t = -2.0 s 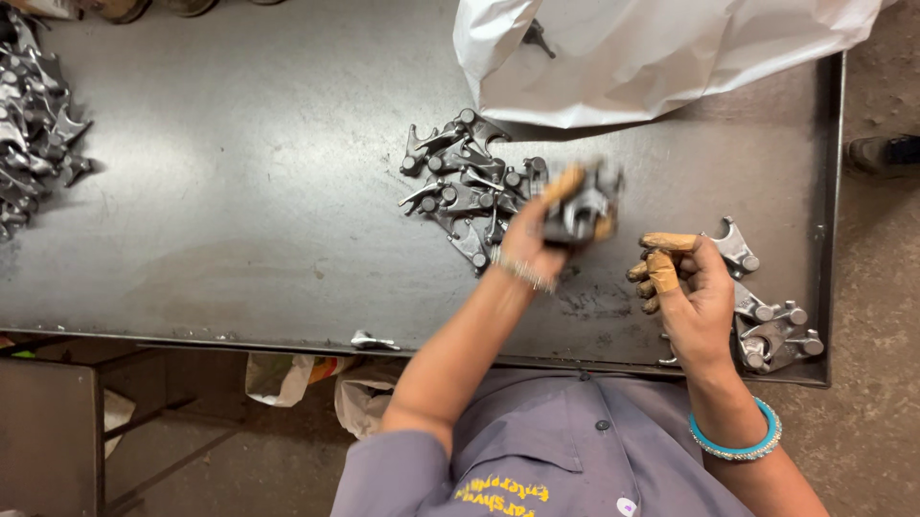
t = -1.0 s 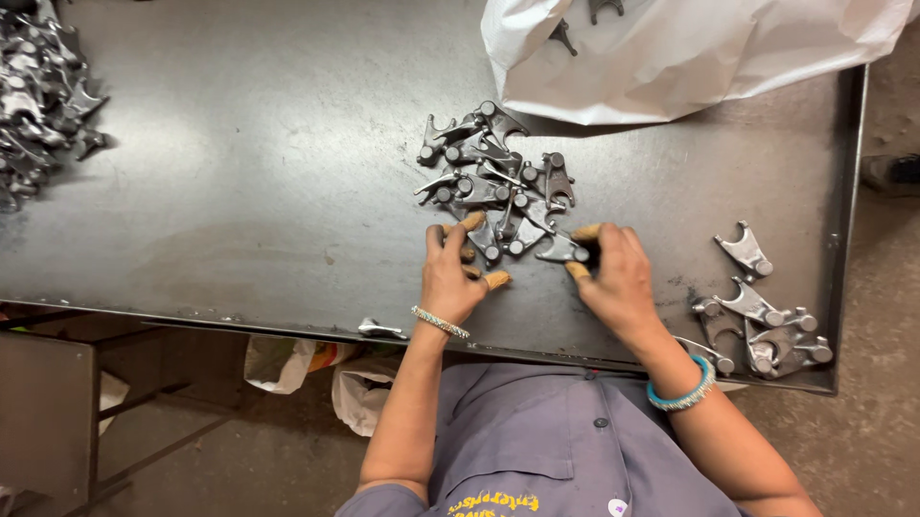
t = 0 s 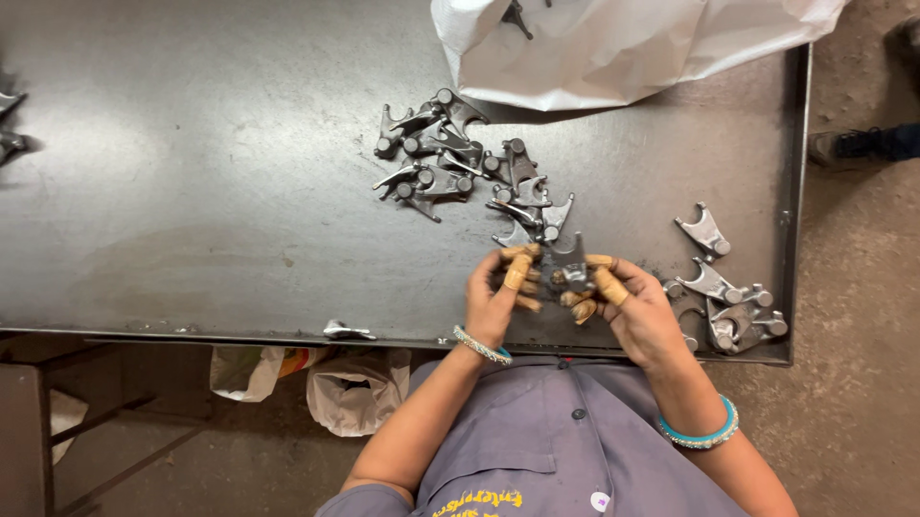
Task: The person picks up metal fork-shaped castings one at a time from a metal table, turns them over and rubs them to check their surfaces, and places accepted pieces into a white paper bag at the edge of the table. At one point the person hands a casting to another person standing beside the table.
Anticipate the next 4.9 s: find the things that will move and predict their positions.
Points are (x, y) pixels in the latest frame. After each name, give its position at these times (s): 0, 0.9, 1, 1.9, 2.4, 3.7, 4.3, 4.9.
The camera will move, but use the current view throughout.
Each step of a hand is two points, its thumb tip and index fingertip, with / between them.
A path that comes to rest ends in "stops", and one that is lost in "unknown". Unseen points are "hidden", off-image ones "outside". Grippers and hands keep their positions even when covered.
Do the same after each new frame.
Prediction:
metal fork casting: (571, 269) (580, 271) (593, 272) (494, 248) (476, 254) (500, 282) hidden hidden
metal fork casting: (509, 274) (494, 273) (498, 274) (449, 254) (439, 260) (478, 273) hidden hidden
metal fork casting: (516, 237) (516, 237) (516, 237) (536, 243) (542, 243) (585, 264) (479, 251) hidden
metal fork casting: (513, 211) (513, 211) (513, 211) (513, 211) (513, 211) (513, 211) (515, 209) (566, 255)
bunch of metal fork castings: hidden hidden hidden hidden hidden hidden (466, 255) (412, 236)
left hand: (520, 263)/(529, 251) (524, 280)/(510, 253) (526, 284)/(514, 255) (478, 242)/(485, 228) (477, 253)/(466, 224) (505, 261)/(518, 236) (464, 235)/(467, 217) (411, 222)/(406, 183)
right hand: (599, 277)/(580, 263) (588, 278)/(596, 266) (614, 272)/(612, 262) (548, 265)/(557, 244) (544, 269)/(558, 235) (605, 271)/(592, 256) (536, 234)/(546, 203) (563, 274)/(585, 240)

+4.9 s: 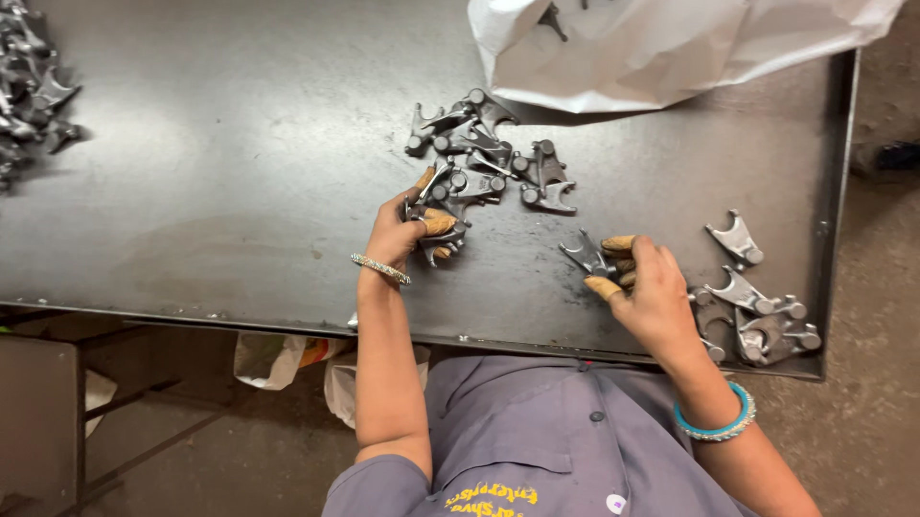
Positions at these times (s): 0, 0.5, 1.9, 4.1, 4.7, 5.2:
metal fork casting: (591, 258) (596, 263) (636, 259) hidden hidden hidden
small white sack with green print: (270, 359) (270, 359) (270, 359) (289, 334) (332, 356) (314, 341)
bunch of metal fork castings: (436, 234) (488, 272) outside hidden hidden hidden
left hand: (435, 220)/(432, 181) (494, 269)/(493, 237) (607, 14)/outside (289, 286)/(272, 303) (347, 314)/(364, 317) (324, 294)/(332, 300)
right hand: (586, 278)/(610, 244) (606, 278)/(616, 256) (675, 265)/(655, 261) unknown

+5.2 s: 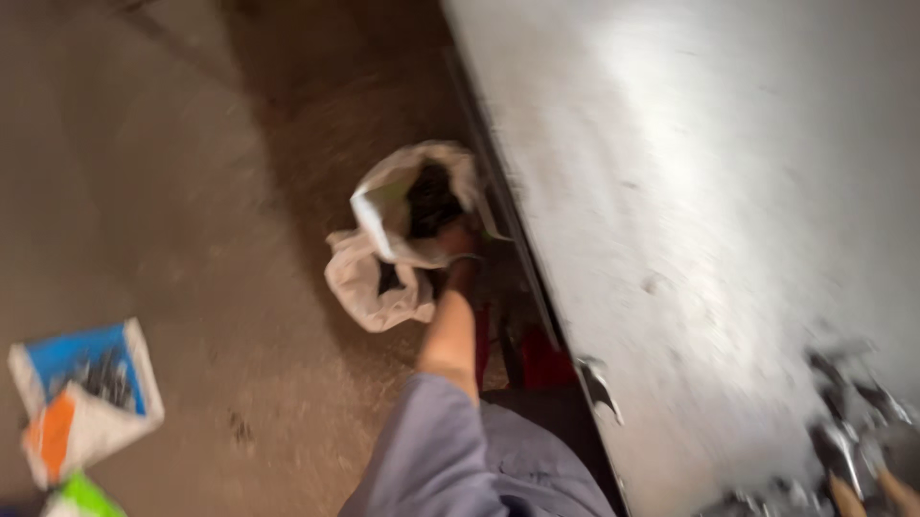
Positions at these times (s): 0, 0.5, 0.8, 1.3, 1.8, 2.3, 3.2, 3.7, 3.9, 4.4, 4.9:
small white sack with green print: (418, 204) (399, 205) stops
metal fork casting: hidden (789, 476) outside outside outside outside (623, 432) hidden hidden hidden hidden
metal fork casting: hidden hidden hidden outside outside outside outside outside outside outside (677, 510)
metal fork casting: hidden outside outside outside outside outside outside (740, 514) (725, 512) hidden hidden
left hand: (476, 196)/(470, 204) (522, 164)/(515, 150) (724, 374)/(838, 310) (726, 401)/(784, 369) outside (663, 502)/(652, 493) (628, 462)/(647, 425) (662, 463)/(676, 437) (662, 462)/(663, 437) (676, 459)/(670, 488) (673, 457)/(670, 475)
right hand: (812, 450)/(856, 436) (762, 478)/(807, 457) (733, 503)/(762, 497) outside outside outside outside outside outside outside outside

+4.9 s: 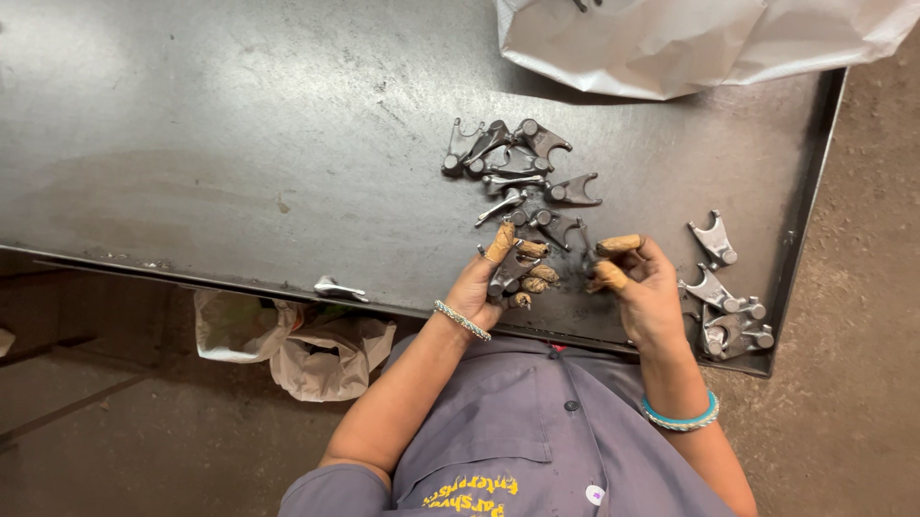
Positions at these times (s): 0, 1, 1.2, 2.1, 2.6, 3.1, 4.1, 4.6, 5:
metal fork casting: (589, 257) (515, 272) (513, 278) hidden hidden hidden hidden hidden hidden
metal fork casting: (572, 191) (561, 192) (571, 205) (544, 271) (498, 247) (509, 251) hidden hidden hidden
metal fork casting: (558, 228) (558, 228) (558, 228) (558, 228) (547, 242) (586, 263) (529, 275) hidden hidden
bunch of metal fork castings: hidden (504, 279) (504, 282) (516, 289) (477, 267) (493, 266) (509, 288) (591, 79) hidden
left hand: (503, 239)/(529, 245) (493, 239)/(534, 246) (499, 243)/(534, 245) (509, 249)/(545, 244) (459, 240)/(487, 227) (479, 248)/(501, 230) (497, 259)/(529, 246) (563, 47)/(598, 38) (551, 133)/(549, 85)
right hand: (601, 262)/(606, 246) (566, 209)/(566, 175) (576, 215)/(572, 192) (567, 249)/(572, 230) (551, 252)/(562, 227) (610, 253)/(602, 226) (531, 281)/(546, 257) (564, 251)/(568, 233) (513, 255)/(536, 215)

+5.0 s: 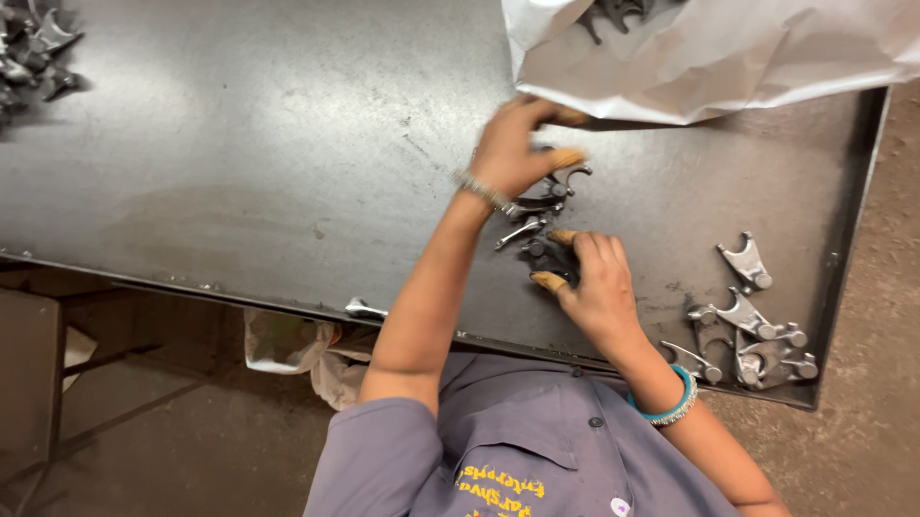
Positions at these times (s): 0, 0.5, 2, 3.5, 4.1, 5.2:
metal fork casting: (548, 258) (578, 270) (527, 256) (526, 295) (498, 283) (534, 281)
metal fork casting: hidden hidden (558, 277) (596, 277) (507, 273) (543, 275)
metal fork casting: hidden hidden hidden hidden (563, 279) (622, 296)
left hand: (574, 155)/(571, 109) (518, 252)/(509, 175) (498, 253)/(499, 248) (529, 257)/(555, 255) (515, 249)/(528, 234) (554, 241)/(571, 237)
right hand: (537, 277)/(560, 237) (574, 281)/(586, 253) (577, 278)/(586, 245) (632, 284)/(608, 276) (564, 294)/(578, 264) (653, 298)/(637, 286)

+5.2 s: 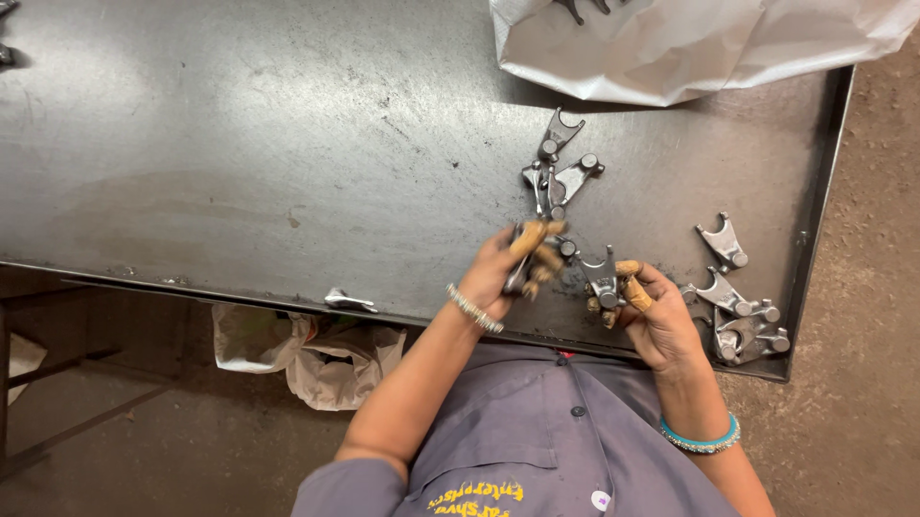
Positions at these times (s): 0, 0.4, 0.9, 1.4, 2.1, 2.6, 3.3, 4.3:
metal fork casting: (602, 280) (610, 282) (571, 270) (493, 246) (137, 93) (238, 90) hidden hidden
metal fork casting: (558, 246) (558, 246) (556, 243) (554, 240) (582, 223) (579, 226) (573, 245) (559, 268)
left hand: (536, 226)/(553, 223) outside (547, 254)/(545, 225) (496, 237)/(498, 237) (74, 73)/(53, 70) (229, 63)/(228, 53) (470, 202)/(471, 185) (536, 250)/(539, 247)
right hand: (633, 281)/(617, 270) (640, 291)/(626, 280) (599, 283)/(585, 271) (576, 271)/(587, 246) (585, 238)/(594, 207) (587, 241)/(593, 221) (569, 260)/(607, 235) (580, 262)/(571, 257)

